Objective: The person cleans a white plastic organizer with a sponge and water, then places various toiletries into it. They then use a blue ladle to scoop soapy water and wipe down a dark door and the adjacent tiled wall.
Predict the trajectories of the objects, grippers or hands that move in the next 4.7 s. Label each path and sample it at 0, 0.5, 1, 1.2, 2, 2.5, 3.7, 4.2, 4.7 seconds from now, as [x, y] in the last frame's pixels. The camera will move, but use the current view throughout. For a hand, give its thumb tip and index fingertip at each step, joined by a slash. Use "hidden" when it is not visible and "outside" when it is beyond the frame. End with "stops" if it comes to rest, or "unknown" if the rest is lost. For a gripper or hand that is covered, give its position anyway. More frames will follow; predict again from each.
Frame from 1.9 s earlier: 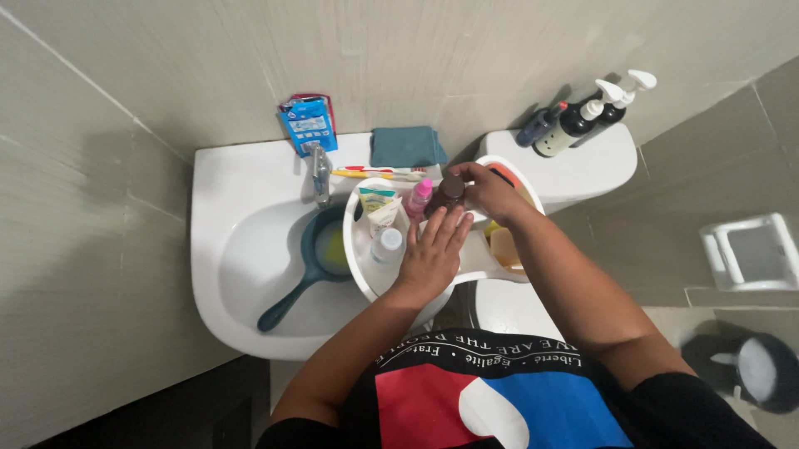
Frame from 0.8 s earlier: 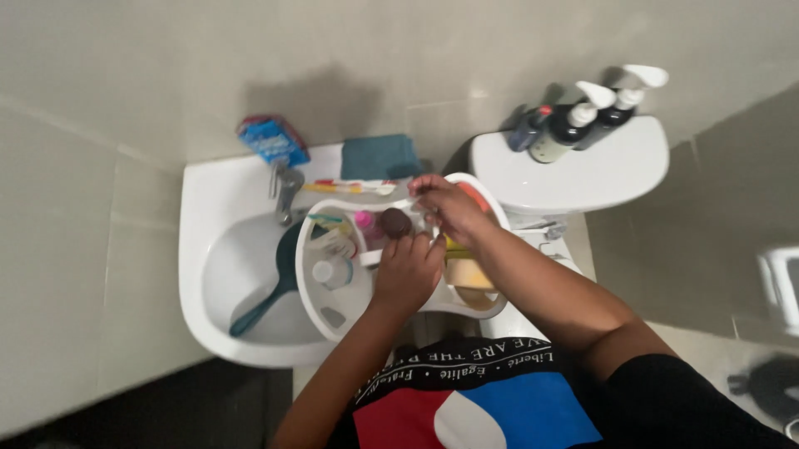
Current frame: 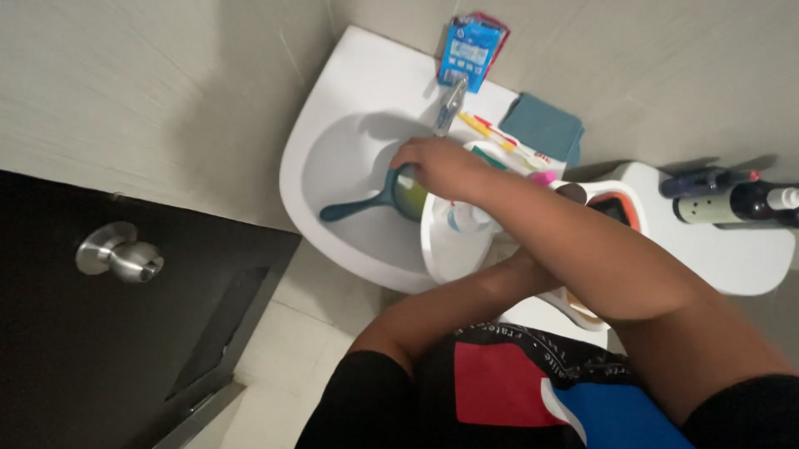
white plastic organizer caddy: [531, 243] [482, 244] [523, 243] [530, 243] [507, 272] [520, 280] [517, 265] [512, 264] [487, 261]
dark pump bottle with pale label: [724, 205] [724, 205] [739, 195] [746, 194] [613, 241] [548, 342] [439, 281] stops
dark pump bottle: [764, 185] [764, 185] [764, 185] [764, 185] [764, 185] [764, 185] [764, 185] [764, 185] [755, 217]
clear bottle with blue label: [467, 218] [467, 218] [467, 218] [467, 218] [467, 218] hidden [422, 241] [411, 236] [411, 236]
left hand: [464, 253]/[465, 245] [521, 257]/[533, 246] [551, 253]/[570, 239] [555, 253]/[568, 239] [513, 271]/[524, 251] [513, 270]/[535, 258] [412, 279]/[425, 264] [574, 303]/[606, 274] [543, 286]/[563, 266]
right hand: [416, 165]/[394, 166] [637, 164]/[633, 146] [777, 179]/outside [783, 186]/outside [648, 233]/[662, 207] [586, 348]/[585, 324] [488, 299]/[460, 256] [571, 259]/[557, 250] outside

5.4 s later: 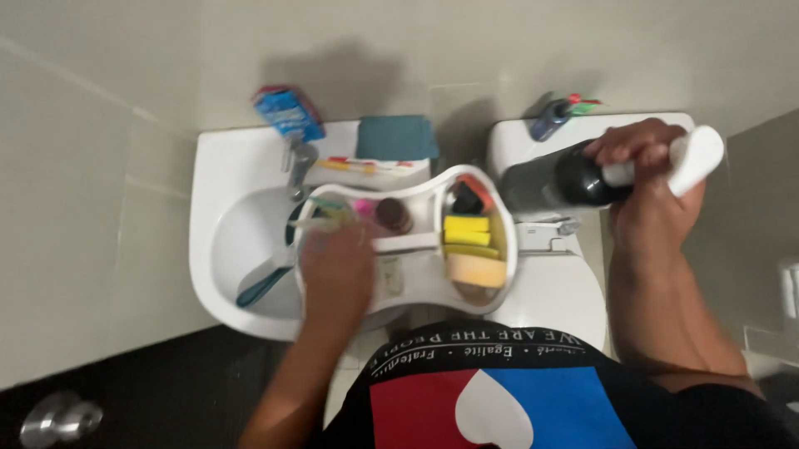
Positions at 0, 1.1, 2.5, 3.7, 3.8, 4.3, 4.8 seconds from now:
white plastic organizer caddy: [406, 247] [406, 247] [406, 247] [406, 247] [406, 247] [374, 223] [371, 229]
dark pump bottle: [574, 178] [305, 205] [302, 219] [318, 214] [322, 214] [319, 217] [317, 220]
clear bottle with blue label: hidden [272, 242] [165, 184] [288, 79] [254, 86] stops
left hand: [368, 245]/[363, 228] [287, 246]/[268, 231] [166, 173]/[145, 154] [317, 77]/[265, 30] [321, 103]/[276, 65] [346, 239]/[333, 179] [329, 224]/[326, 188]
right hand: [664, 143]/[624, 158] [296, 177]/[291, 172] [308, 223]/[272, 192] [324, 212]/[286, 194] [330, 211]/[300, 186] [409, 159]/[396, 140] [586, 122]/[599, 95]

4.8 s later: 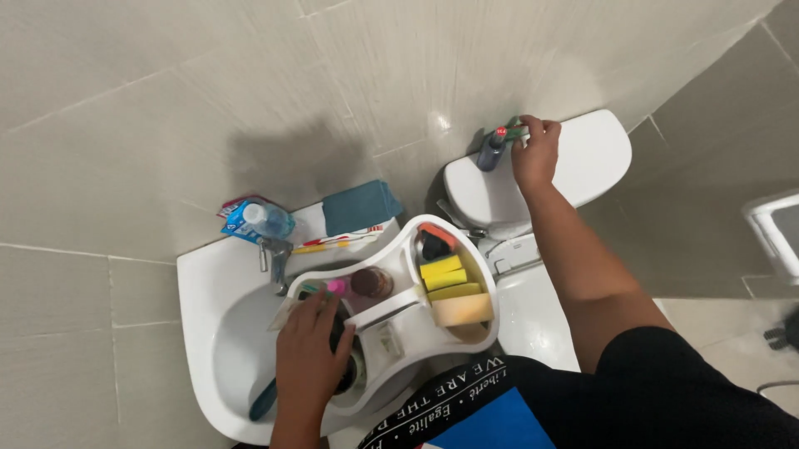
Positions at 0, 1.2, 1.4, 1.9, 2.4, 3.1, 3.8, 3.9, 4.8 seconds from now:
white plastic organizer caddy: [390, 312] [387, 311] [387, 311] [387, 311] [377, 325] [401, 318] [398, 347] [399, 354] [401, 346]
dark pump bottle: [340, 327] [334, 334] [334, 334] [334, 338] [337, 338] [353, 350] [355, 367] [359, 368] hidden
small green and red sachet: [516, 130] [305, 304] hidden hidden hidden hidden hidden hidden hidden
dark blue spray bottle with red tip: [492, 150] [492, 150] [492, 150] [492, 150] [492, 150] [437, 137] [393, 292] [373, 349] [382, 379]
left hand: [352, 325]/[337, 296] [316, 329]/[308, 319] [316, 329]/[309, 312] [316, 330]/[306, 307] [328, 340]/[309, 316] [335, 356]/[320, 340] [327, 367]/[324, 351] [331, 366]/[332, 351] [357, 366]/[350, 348]
right hand: [522, 143]/[520, 119] [310, 305]/[311, 298] [312, 306]/[314, 302] [317, 307]/[311, 305] [388, 235]/[374, 228] [432, 129]/[434, 120] [404, 282]/[395, 268] [379, 349]/[371, 331] [370, 405]/[361, 393]

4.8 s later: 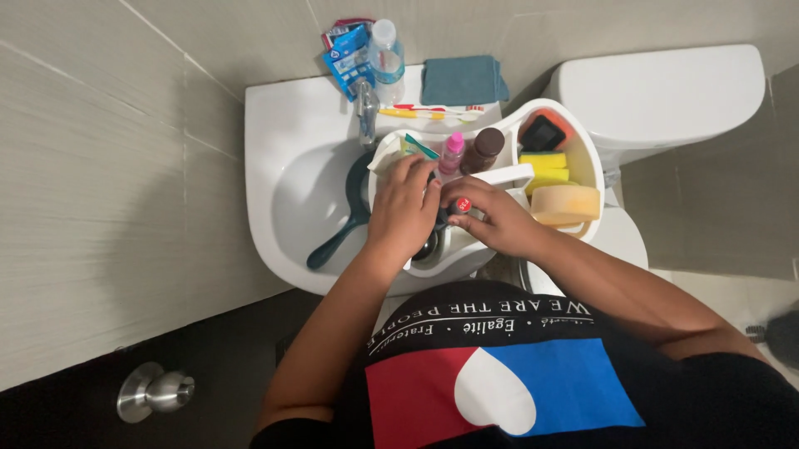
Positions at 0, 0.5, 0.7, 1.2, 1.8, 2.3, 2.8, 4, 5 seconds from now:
white plastic organizer caddy: [484, 190] [492, 190] [492, 192] [493, 190] [502, 185] [492, 169] [499, 170] [676, 113] [694, 117]
dark pump bottle: hidden hidden hidden [434, 191] [438, 180] [672, 102] stops
dark blue spray bottle with red tip: [456, 208] [482, 198] [483, 216] [519, 213] [512, 214] [750, 155] stops
left hand: [437, 184]/[435, 165] [439, 190]/[441, 162] [436, 188]/[444, 165] [435, 186]/[445, 161] [454, 184]/[451, 149] [384, 176]/[370, 142] [408, 199]/[398, 181] [575, 146]/[550, 129] [592, 130]/[559, 118]
right hand: [445, 220]/[440, 206] [487, 204]/[488, 183] [479, 222]/[481, 204] [524, 214]/[527, 198] [526, 195]/[524, 192] [511, 169]/[500, 148] [519, 171]/[503, 153] [713, 109]/[704, 86] [743, 95]/[756, 77]

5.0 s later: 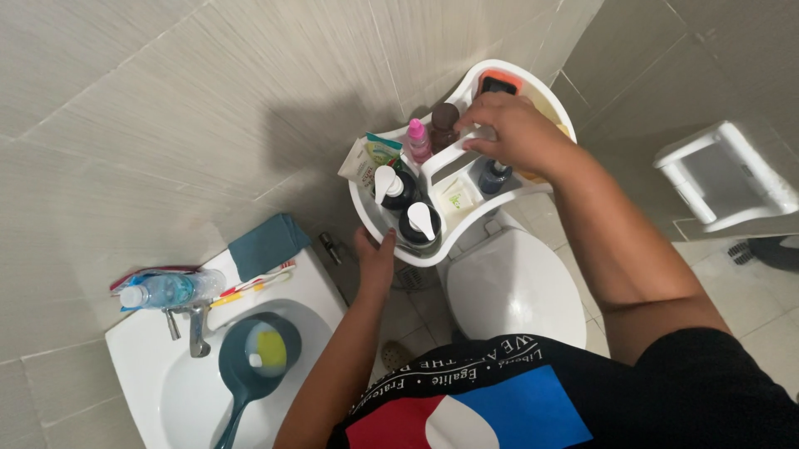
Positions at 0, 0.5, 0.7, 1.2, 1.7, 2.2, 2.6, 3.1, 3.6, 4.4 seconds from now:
white plastic organizer caddy: [459, 165] [477, 176] stops
blue plastic ladle: [257, 364] [257, 364] [257, 364] [257, 364] [179, 372] [177, 366] [145, 382] [147, 382] [178, 369] [174, 386]
yellow sponge: [271, 348] [271, 348] [271, 348] [271, 348] [271, 348] [246, 342] [227, 337] [229, 323] [226, 299] [204, 351]
chrome faucet lever: [176, 321] [176, 321] [176, 321] [237, 221] stops
left hand: [392, 225]/[365, 224] [358, 256]/[351, 244] [306, 299]/[301, 285] [272, 372]/[265, 360] [241, 384]/[225, 372] [245, 410]/[228, 394] [233, 410]/[228, 391] [235, 406]/[233, 391] [255, 404]/[249, 383] [266, 398]/[268, 403]
right hand: [463, 149]/[461, 131] [338, 317]/[332, 312] [295, 345]/[291, 342] [228, 254]/[235, 250] [258, 291]/[265, 280] [241, 345]/[232, 333] [220, 327]/[243, 323] [224, 302]/[240, 278] [230, 289]/[243, 259] [227, 345]/[222, 316]

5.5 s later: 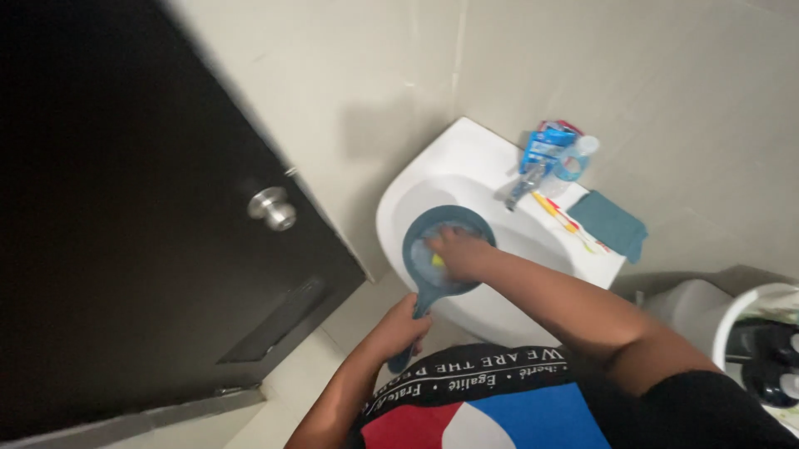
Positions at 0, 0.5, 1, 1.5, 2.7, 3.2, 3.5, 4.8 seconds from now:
blue plastic ladle: [447, 253] [349, 267] [260, 326] [242, 319] [194, 346] [189, 349] [247, 312] [334, 250]
yellow sponge: [438, 258] [345, 293] [108, 164] [96, 207] outside outside [94, 194] [301, 160]
left hand: [432, 320]/[428, 315] [356, 332]/[348, 335] [289, 394]/[285, 394] [273, 385]/[269, 386] [221, 403]/[217, 407] [220, 401]/[215, 408] [270, 363]/[264, 369] [341, 306]/[336, 306]
right hand: [446, 279]/[428, 243] [364, 294]/[330, 283] [89, 137]/[13, 105] [144, 194]/[85, 231] outside outside [155, 194]/[92, 171] [336, 172]/[298, 149]

